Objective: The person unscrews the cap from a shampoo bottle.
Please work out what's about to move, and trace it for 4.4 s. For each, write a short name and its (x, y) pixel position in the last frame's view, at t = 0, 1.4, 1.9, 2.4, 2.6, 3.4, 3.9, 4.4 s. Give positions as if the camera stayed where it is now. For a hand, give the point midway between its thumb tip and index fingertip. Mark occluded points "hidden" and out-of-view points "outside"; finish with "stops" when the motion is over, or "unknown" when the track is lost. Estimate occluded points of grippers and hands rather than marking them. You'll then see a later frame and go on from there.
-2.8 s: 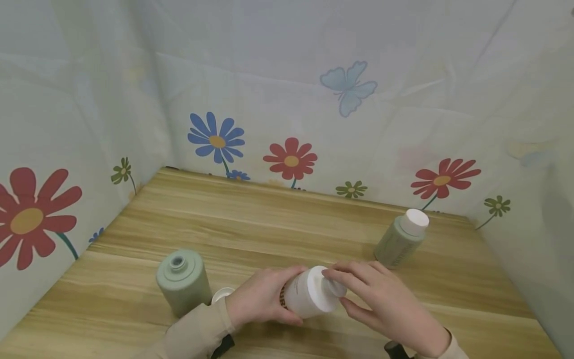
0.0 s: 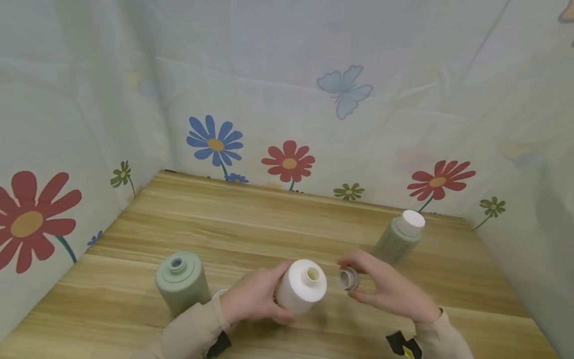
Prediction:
small grey cap: (348, 278) (320, 311) stops
left hand: (292, 290) (288, 287) (289, 288) (287, 269) (304, 276) (394, 281) (390, 254) (390, 245)
right hand: (335, 277) (308, 310) (316, 311) (341, 300) (352, 290) (402, 220) (402, 212) (399, 215)

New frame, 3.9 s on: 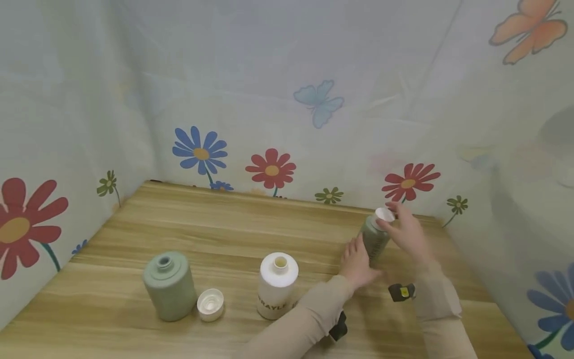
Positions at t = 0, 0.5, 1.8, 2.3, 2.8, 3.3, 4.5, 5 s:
green shampoo bottle with dark lettering: (373, 237) (374, 237) (378, 277) (357, 300) (357, 303) stops
white screw cap: (384, 217) (385, 220) (398, 257) (382, 288) (383, 294) (384, 286) (385, 288) (386, 294)
left hand: (365, 249) (365, 241) (375, 275) (354, 299) stops
right hand: (374, 210) (372, 213) (380, 248) (369, 279) (370, 292) (369, 274) (370, 283) (369, 290)

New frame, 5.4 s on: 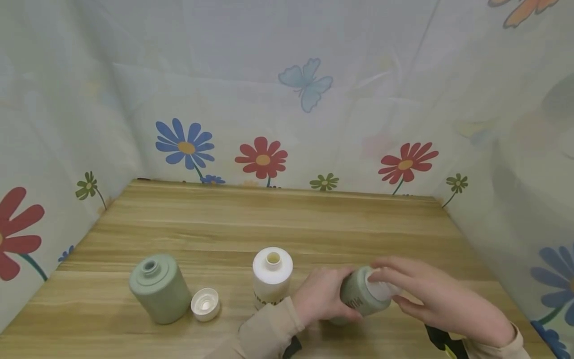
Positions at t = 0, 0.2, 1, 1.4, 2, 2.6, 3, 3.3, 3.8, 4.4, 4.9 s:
right hand: (368, 289) (367, 287) (371, 285) (370, 286) (370, 279) (369, 286) (369, 277) (370, 282) (370, 287) (369, 277) (371, 281)

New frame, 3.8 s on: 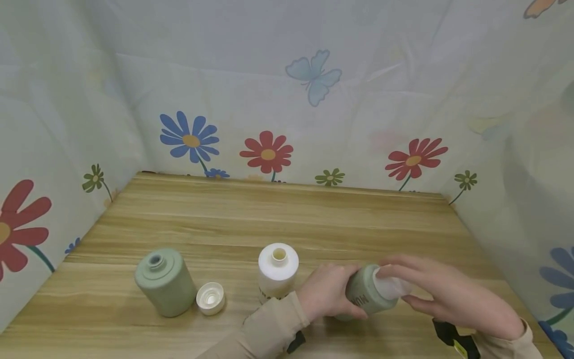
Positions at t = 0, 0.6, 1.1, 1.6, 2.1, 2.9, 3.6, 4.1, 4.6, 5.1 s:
right hand: (377, 286) (376, 276) (378, 280) (379, 276) (380, 283) (378, 273) (380, 280) (380, 281) (375, 272) (378, 282)

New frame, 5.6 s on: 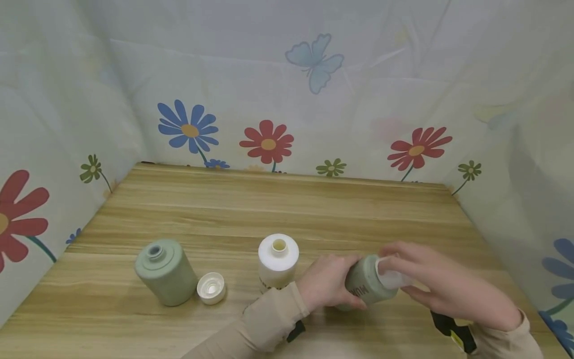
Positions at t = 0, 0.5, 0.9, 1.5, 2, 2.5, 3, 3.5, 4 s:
green shampoo bottle with dark lettering: (365, 280) (365, 280) (367, 280) (369, 280) (368, 280) (370, 279) (370, 278) (373, 277) (375, 272)
white screw cap: (395, 273) (402, 269) (418, 261) (425, 251) (419, 257) (417, 272) (412, 280) (403, 289) (401, 289)
left hand: (358, 283) (358, 282) (359, 280) (362, 277) (361, 277) (363, 276) (362, 276) (364, 273) (365, 269)
right hand: (376, 276) (389, 271) (402, 259) (409, 247) (403, 255) (405, 269) (403, 281) (385, 283) (385, 284)

